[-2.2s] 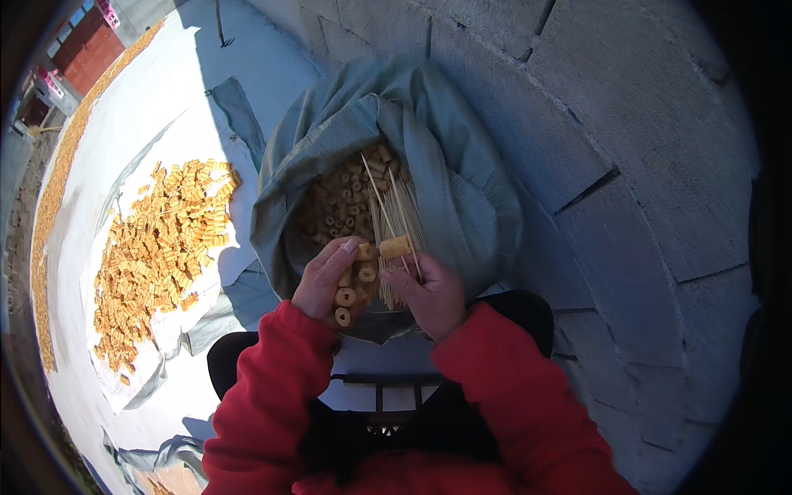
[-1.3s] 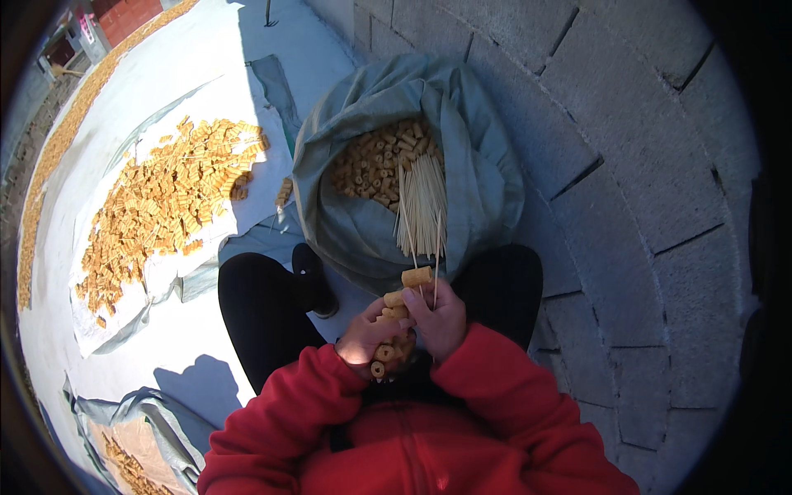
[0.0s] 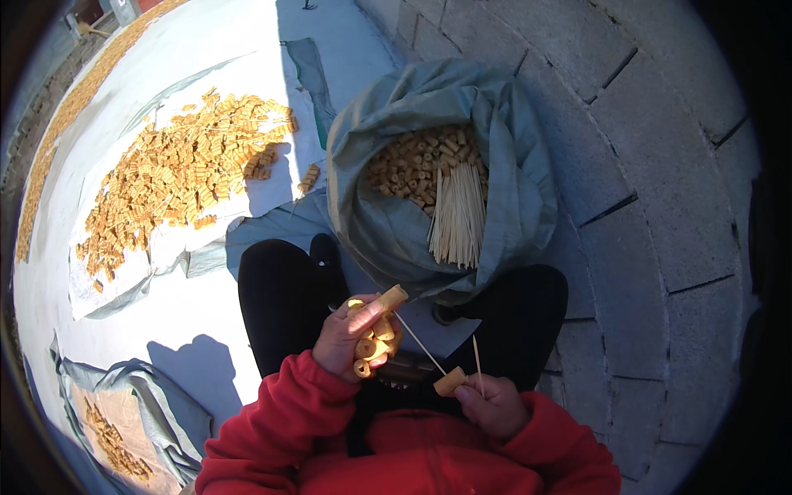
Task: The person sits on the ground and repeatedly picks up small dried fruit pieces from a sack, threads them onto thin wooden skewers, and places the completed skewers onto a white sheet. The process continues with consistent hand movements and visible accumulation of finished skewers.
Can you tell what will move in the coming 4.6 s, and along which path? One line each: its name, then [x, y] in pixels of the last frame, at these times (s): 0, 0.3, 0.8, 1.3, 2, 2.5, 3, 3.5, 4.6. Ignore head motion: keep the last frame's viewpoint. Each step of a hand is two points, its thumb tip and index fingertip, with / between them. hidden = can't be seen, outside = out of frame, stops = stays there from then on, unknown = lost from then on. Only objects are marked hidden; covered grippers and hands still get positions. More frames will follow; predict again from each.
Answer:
wooden skewer with dried fruit pieces: [436, 365] [436, 364] [433, 345] [438, 396] [440, 377] [428, 382] [431, 376] [435, 372] [427, 377]
wooden skewer with dried fruit pieces: [478, 365] [480, 363] [476, 343] [491, 382] [492, 387] [460, 388] [471, 378] [476, 374] [458, 378]
handful of dried fruit pieces: [372, 337] [372, 338] [396, 370] [366, 362] [360, 358] [385, 389] [381, 364] [387, 365] [395, 360]
left hand: [377, 301]/[394, 311] [381, 314]/[384, 308] [414, 353]/[417, 345] [387, 358]/[394, 345] [385, 339]/[396, 333] [413, 358]/[420, 361] [383, 331]/[402, 315] [392, 334]/[407, 324] [392, 347]/[397, 313]
right hand: [459, 390]/[447, 390] [456, 395]/[446, 395] [450, 378]/[437, 376] [473, 419]/[463, 421] [465, 415]/[457, 411] [451, 413]/[445, 415] [459, 414]/[451, 414] [459, 409]/[451, 410] [452, 413]/[445, 415]

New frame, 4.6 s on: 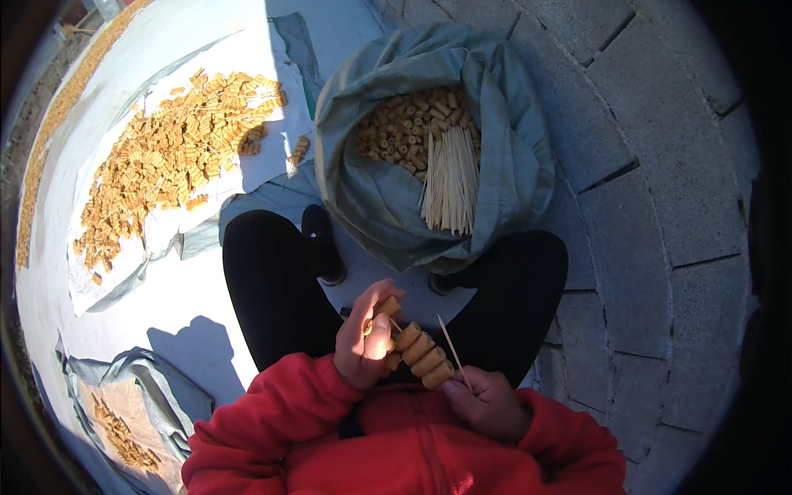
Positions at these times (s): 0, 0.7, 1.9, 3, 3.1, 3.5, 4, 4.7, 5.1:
wooden skewer with dried fruit pieces: [453, 351] [468, 357] [417, 290] [433, 295] [432, 296] [404, 327] [408, 319] [397, 360] [400, 366]
handful of dried fruit pieces: [385, 332] [366, 333] [288, 302] [357, 319] [349, 315] [336, 315] [382, 356] [341, 300] [355, 310]
left hand: [381, 318]/[386, 282] [386, 315]/[389, 314] [271, 256]/[288, 254] [360, 290]/[374, 296] [351, 284]/[366, 289] [337, 280]/[354, 281] [400, 321]/[402, 322] [333, 253]/[344, 264] [358, 266]/[359, 270]
right hand: [446, 389]/[440, 391] [454, 389]/[448, 390] [424, 339]/[411, 331] [445, 348]/[425, 342] [445, 356]/[426, 348] [444, 375]/[427, 360] [439, 366]/[425, 358] [441, 400]/[430, 390] [440, 400]/[434, 395]

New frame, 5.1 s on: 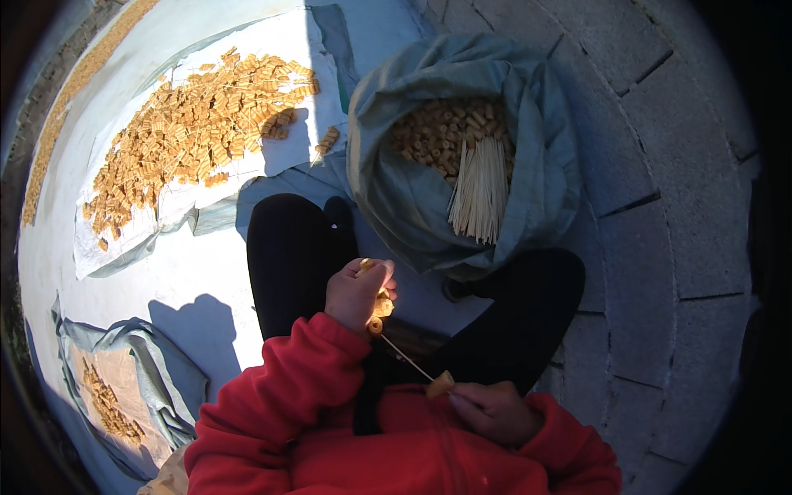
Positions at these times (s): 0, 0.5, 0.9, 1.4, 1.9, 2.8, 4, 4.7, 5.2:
wooden skewer with dried fruit pieces: [417, 366] [440, 340] [438, 340] [440, 342] [441, 349] [413, 354] [438, 340] [416, 354] [415, 354]
handful of dried fruit pieces: [379, 306] [389, 318] [386, 315] [387, 317] [386, 326] [376, 300] [390, 305] [377, 302] [383, 301]
left hand: [388, 262]/[388, 266] [396, 282]/[409, 295] [393, 283]/[397, 293] [395, 287]/[399, 294] [405, 303]/[404, 311] [359, 252]/[375, 271] [392, 283]/[397, 291] [366, 257]/[379, 275] [396, 286]/[401, 286]
right hand: [454, 403]/[447, 398] [471, 384]/[457, 381] [468, 388]/[456, 383] [468, 390]/[457, 385] [466, 389]/[454, 385] [443, 393]/[436, 384] [458, 384]/[449, 381] [451, 396]/[443, 392] [447, 397]/[439, 392]

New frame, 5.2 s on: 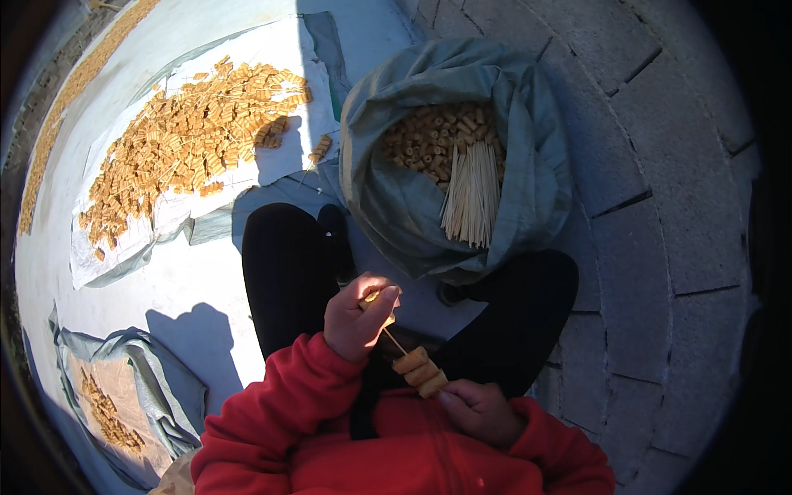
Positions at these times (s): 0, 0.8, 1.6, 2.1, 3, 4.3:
wooden skewer with dried fruit pieces: [410, 359] [439, 333] [422, 347] [430, 345] hidden hidden
handful of dried fruit pieces: [376, 307] [394, 324] [375, 313] [384, 328] [305, 212] [319, 214]
left hand: [388, 292]/[394, 291] [400, 301]/[413, 311] [380, 286]/[399, 281] [411, 317]/[406, 323] [307, 182]/[325, 175] [326, 194]/[341, 190]
right hand: [443, 400]/[435, 395] [454, 380]/[446, 377] [448, 388]/[441, 383] [455, 385]/[446, 382] [448, 196]/[471, 201] [461, 195]/[466, 205]

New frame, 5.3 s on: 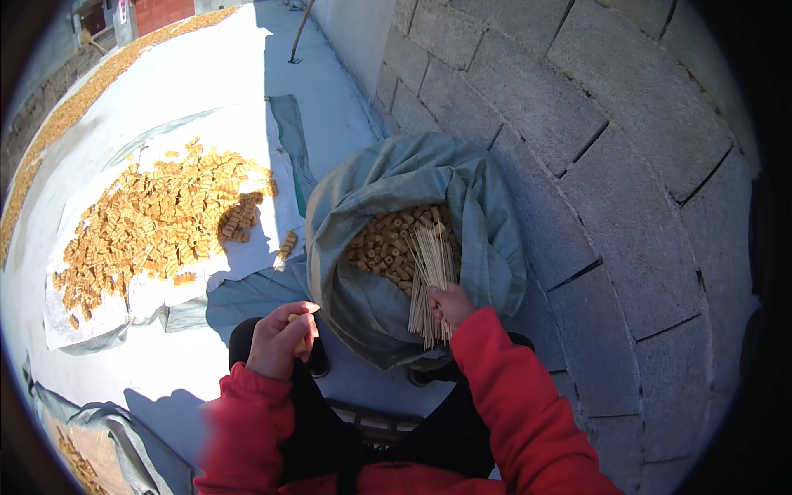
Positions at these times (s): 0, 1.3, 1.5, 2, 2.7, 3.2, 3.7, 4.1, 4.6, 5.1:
handful of dried fruit pieces: [298, 335] [356, 373] [335, 343] [482, 425] [412, 408] [391, 410] [369, 395] [370, 397] [405, 427] [364, 414]
bunch of wooden skewers: [436, 266] [410, 415] [439, 398] [560, 444] [457, 416] [457, 409] [468, 439] [472, 436] [467, 413] [464, 454]
wooden skewer with dried fruit pieces: hidden hidden hidden hidden hidden [417, 393] [410, 413] [410, 412] [414, 398] [404, 438]
left hand: [306, 317]/[316, 311] [374, 389]/[377, 376] [351, 354]/[347, 349] [491, 438]/[508, 412] [437, 405]/[434, 410] [400, 398]/[410, 389] [368, 372]/[377, 387] [372, 380]/[375, 388] [424, 418]/[423, 427] [362, 380]/[383, 391]
right hand: [432, 287]/[432, 296] [442, 441]/[444, 440] [456, 435]/[453, 436] [510, 441]/[501, 447] [440, 441]/[422, 448] [439, 431]/[428, 425] [442, 451]/[430, 442] [443, 452]/[432, 443] [434, 436]/[425, 434] [445, 465]/[431, 458]

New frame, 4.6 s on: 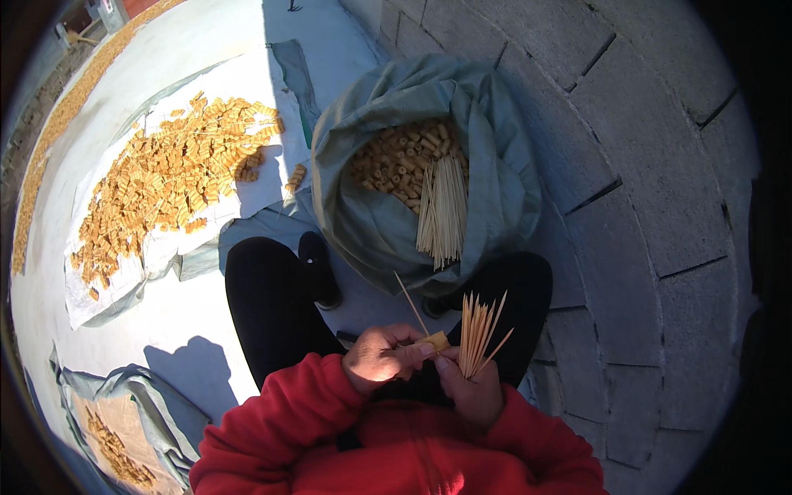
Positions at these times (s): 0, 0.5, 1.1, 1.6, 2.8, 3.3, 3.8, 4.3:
handful of dried fruit pieces: [408, 353] [362, 334] [377, 331] [403, 353] [380, 326] hidden hidden hidden
bunch of wooden skewers: [476, 338] [473, 386] [470, 389] [473, 348] [473, 365] [493, 229] stops
wooden skewer with dried fruit pieces: [420, 319] [407, 365] [415, 360] [416, 334] [420, 358] [440, 221] [436, 218] [434, 213]
handful of dried fruit pieces: hidden hidden hidden hidden hidden hidden [387, 175] [383, 194]
left hand: [428, 341]/[429, 354] [358, 292]/[385, 310] [367, 297]/[393, 299] [407, 332]/[416, 346] [375, 322]/[381, 328] [397, 215]/[409, 231] [402, 181]/[383, 151] [397, 210]/[389, 185]
right hand: [441, 365]/[432, 363] [451, 401]/[436, 392] [443, 401]/[436, 392] [442, 374]/[432, 370] [449, 386]/[442, 384] [461, 260]/[451, 260] [458, 250]/[454, 256] [459, 244]/[449, 248]

